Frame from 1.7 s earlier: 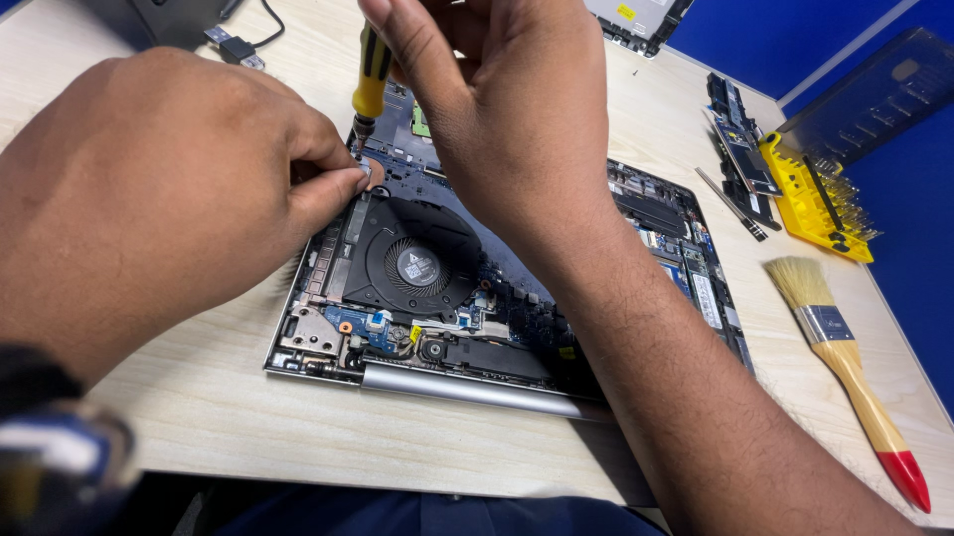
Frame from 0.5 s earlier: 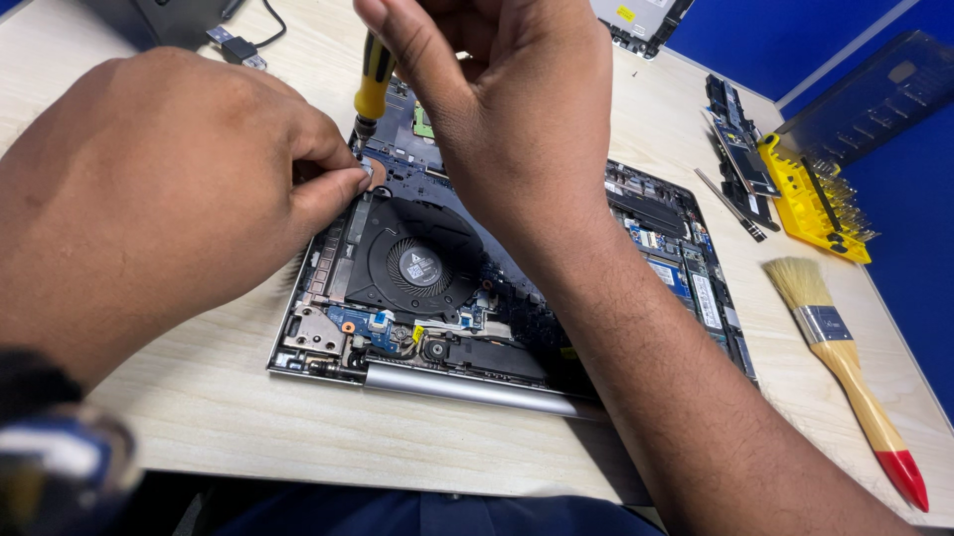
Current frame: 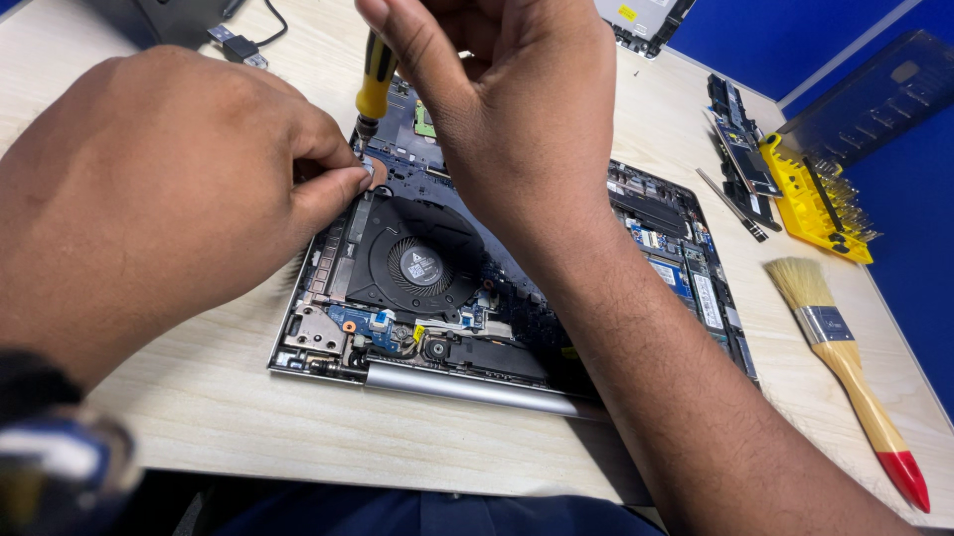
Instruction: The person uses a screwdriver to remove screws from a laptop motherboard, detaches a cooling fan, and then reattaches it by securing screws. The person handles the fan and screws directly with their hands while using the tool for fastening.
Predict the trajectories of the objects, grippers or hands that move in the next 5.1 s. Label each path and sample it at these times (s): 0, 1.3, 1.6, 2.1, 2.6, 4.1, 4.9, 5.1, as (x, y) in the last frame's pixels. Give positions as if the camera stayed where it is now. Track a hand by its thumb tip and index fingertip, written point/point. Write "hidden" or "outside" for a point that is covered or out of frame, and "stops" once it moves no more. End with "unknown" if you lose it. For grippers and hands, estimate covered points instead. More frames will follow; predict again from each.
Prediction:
left hand: (351, 184)/(316, 180) (355, 188)/(311, 188) (355, 185)/(316, 184) (356, 129)/(329, 109) (396, 95)/(359, 70) (388, 92)/(346, 92) (412, 89)/(416, 71) (387, 91)/(359, 86)
right hand: (378, 7)/outside (374, 15)/outside (375, 14)/outside (375, 7)/outside (388, 13)/outside outside outside outside

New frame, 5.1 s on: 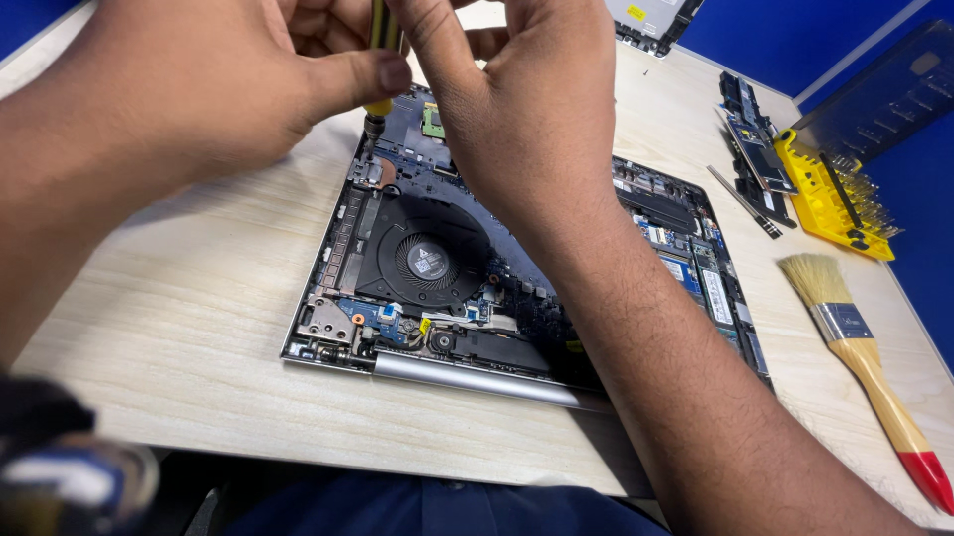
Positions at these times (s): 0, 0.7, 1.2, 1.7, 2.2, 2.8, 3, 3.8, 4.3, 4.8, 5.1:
yellow and black screwdriver: (383, 51) (380, 48) (385, 48) (391, 47) (391, 43) (388, 40) (392, 38) (371, 49) (396, 51) (330, 107) (357, 114)
left hand: (388, 89)/(361, 85) (399, 85)/(391, 71) (397, 69)/(402, 71) (392, 46)/(388, 57) (406, 60)/(392, 44) (401, 68)/(355, 53) (402, 60)/(360, 59) (361, 58)/(347, 50) (285, 149)/(306, 103) (294, 160)/(311, 130) (305, 156)/(311, 138)
right hand: outside outside outside/(427, 3) outside/(444, 24) outside/(449, 30) outside/(447, 29) outside/(446, 21) (386, 13)/(397, 5) outside (334, 86)/outside (359, 66)/outside

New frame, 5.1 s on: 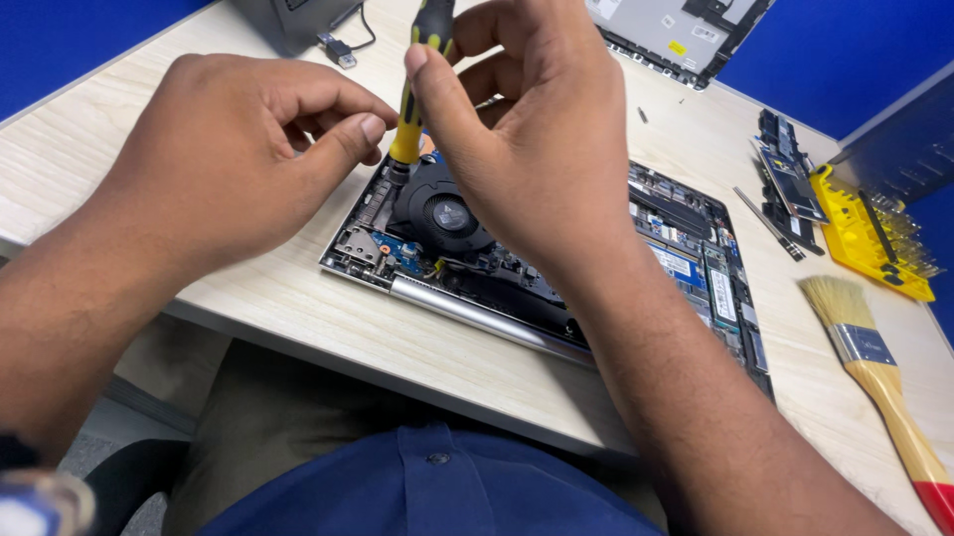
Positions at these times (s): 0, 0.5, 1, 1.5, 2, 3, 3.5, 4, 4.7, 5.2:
yellow and black screwdriver: (417, 89) (512, 37) (589, 93) (574, 101) (577, 91) (494, 130) (496, 131) stops
tiny screw: hidden hidden hidden (517, 84) (499, 65) (364, 163) (371, 157) (368, 153) (368, 165) (370, 166)
left hand: (372, 130)/(377, 121) (377, 142)/(373, 139) (391, 160)/(396, 145) (397, 156)/(395, 146) (380, 120)/(376, 123) (352, 136)/(345, 154) (358, 152)/(351, 151) (365, 165)/(353, 153) (362, 171)/(356, 158) (361, 172)/(357, 160)
right hand: (424, 53)/(463, 5) (553, 18)/(559, 37) (591, 93)/(623, 103) (581, 107)/(610, 115) (593, 96)/(629, 105) (558, 95)/(567, 61) (561, 96)/(565, 70) (572, 93)/(579, 90) (566, 85)/(563, 68) (572, 94)/(573, 61)

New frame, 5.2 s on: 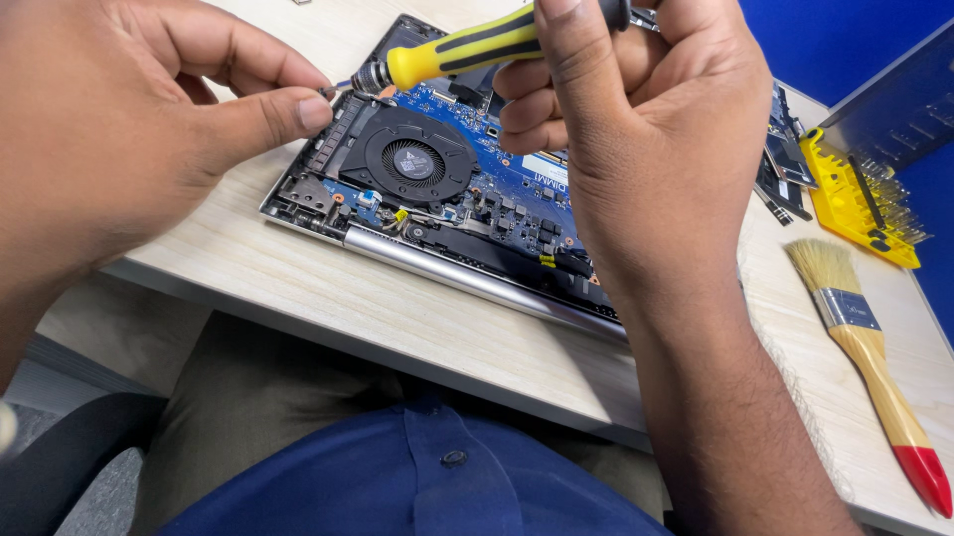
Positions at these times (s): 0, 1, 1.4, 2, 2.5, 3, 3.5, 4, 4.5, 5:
yellow and black screwdriver: (480, 46) (421, 18) (410, 15) (408, 24) (354, 62) (339, 61) (326, 56) (337, 37) (346, 45) (346, 41)
tiny screw: (326, 92) (325, 100) (333, 101) (336, 133) (303, 178) (297, 179) (307, 184) (302, 184) (324, 187) hidden
left hand: (321, 106)/(317, 94) (321, 116)/(319, 98) (335, 117)/(323, 99) (296, 95)/(296, 84) (291, 207)/(283, 144) (296, 222)/(271, 150) (288, 225)/(284, 166) (312, 151)/(322, 99) (339, 110)/(364, 123) (356, 98)/(362, 54)
right hand: outside outside outside outside (387, 56)/(451, 6) (386, 77)/(442, 15) (343, 65)/(386, 37) (320, 57)/(367, 10) outside outside

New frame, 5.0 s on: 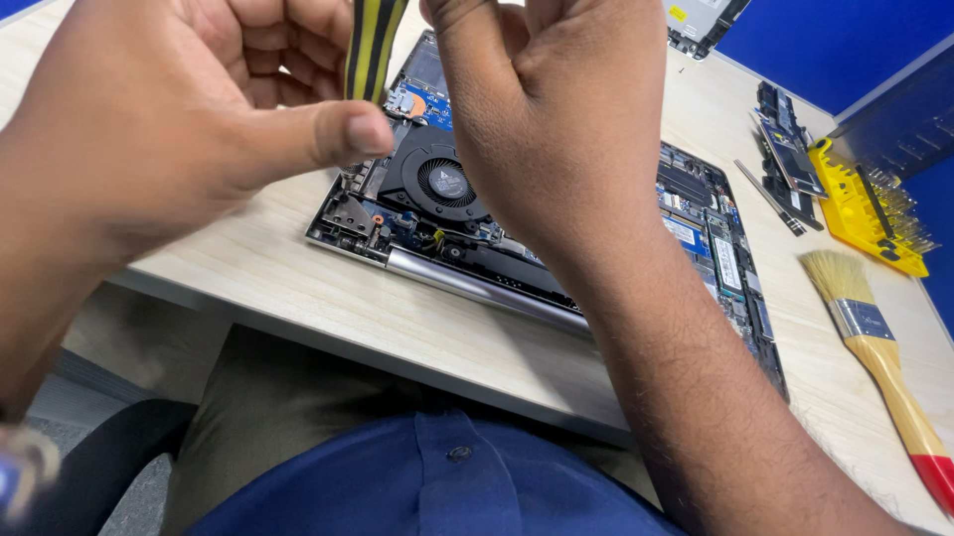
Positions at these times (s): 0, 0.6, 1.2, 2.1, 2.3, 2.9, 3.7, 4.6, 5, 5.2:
yellow and black screwdriver: (370, 60) (372, 66) (361, 68) (368, 58) (361, 63) (358, 76) (390, 70) (607, 57) stops
left hand: (379, 114)/(381, 70) (372, 122)/(398, 63) (364, 126)/(374, 113) (361, 131)/(372, 114) (374, 143)/(361, 106) (372, 146)/(337, 126) (368, 152)/(369, 113) (407, 180)/(407, 147) stops
right hand: outside/(435, 7) outside/(421, 12) (434, 14)/outside outside (415, 13)/outside (394, 34)/outside (411, 58)/outside (603, 59)/(629, 67) stops

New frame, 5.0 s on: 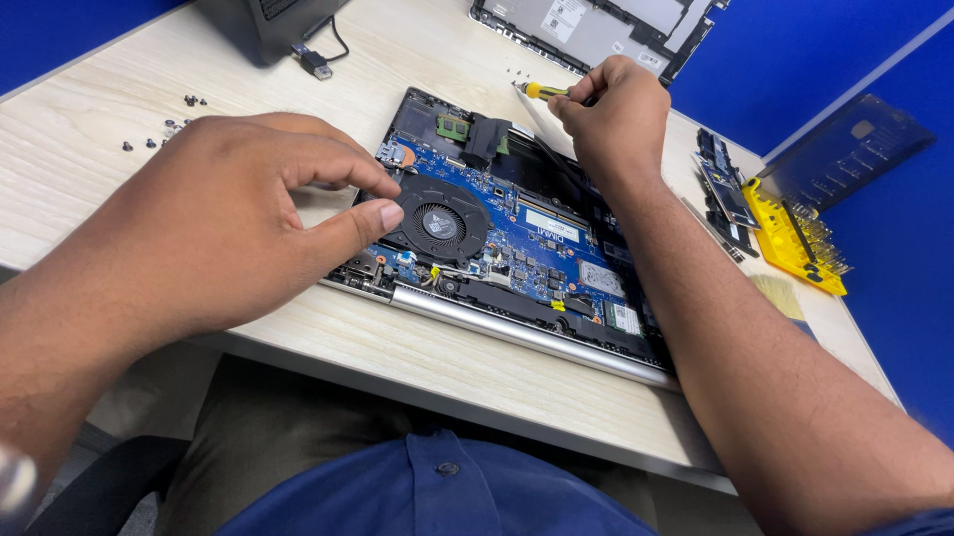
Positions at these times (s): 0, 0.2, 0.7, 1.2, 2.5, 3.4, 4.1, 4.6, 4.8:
yellow and black screwdriver: (566, 94) (568, 93) (551, 146) (500, 219) (502, 221) (483, 134) (471, 112) (406, 140) (399, 145)
tiny screw: hidden (515, 85) (442, 136) (377, 223) (363, 222) (367, 224) (359, 225) (335, 270) (327, 279)
left hand: (387, 222)/(382, 188) (388, 216)/(382, 186) (354, 178)/(338, 162) (339, 245)/(322, 219) (343, 229)/(329, 202) (354, 240)/(337, 219) (331, 239)/(324, 208) (304, 240)/(304, 204) (309, 241)/(308, 213)
right hand: (558, 102)/(581, 104) (562, 99)/(587, 104) (601, 141)/(631, 136) (553, 205)/(579, 202) (555, 212)/(581, 204) (499, 127)/(588, 43) (464, 132)/(604, 6) (389, 177)/(500, 23) (380, 180)/(489, 23)

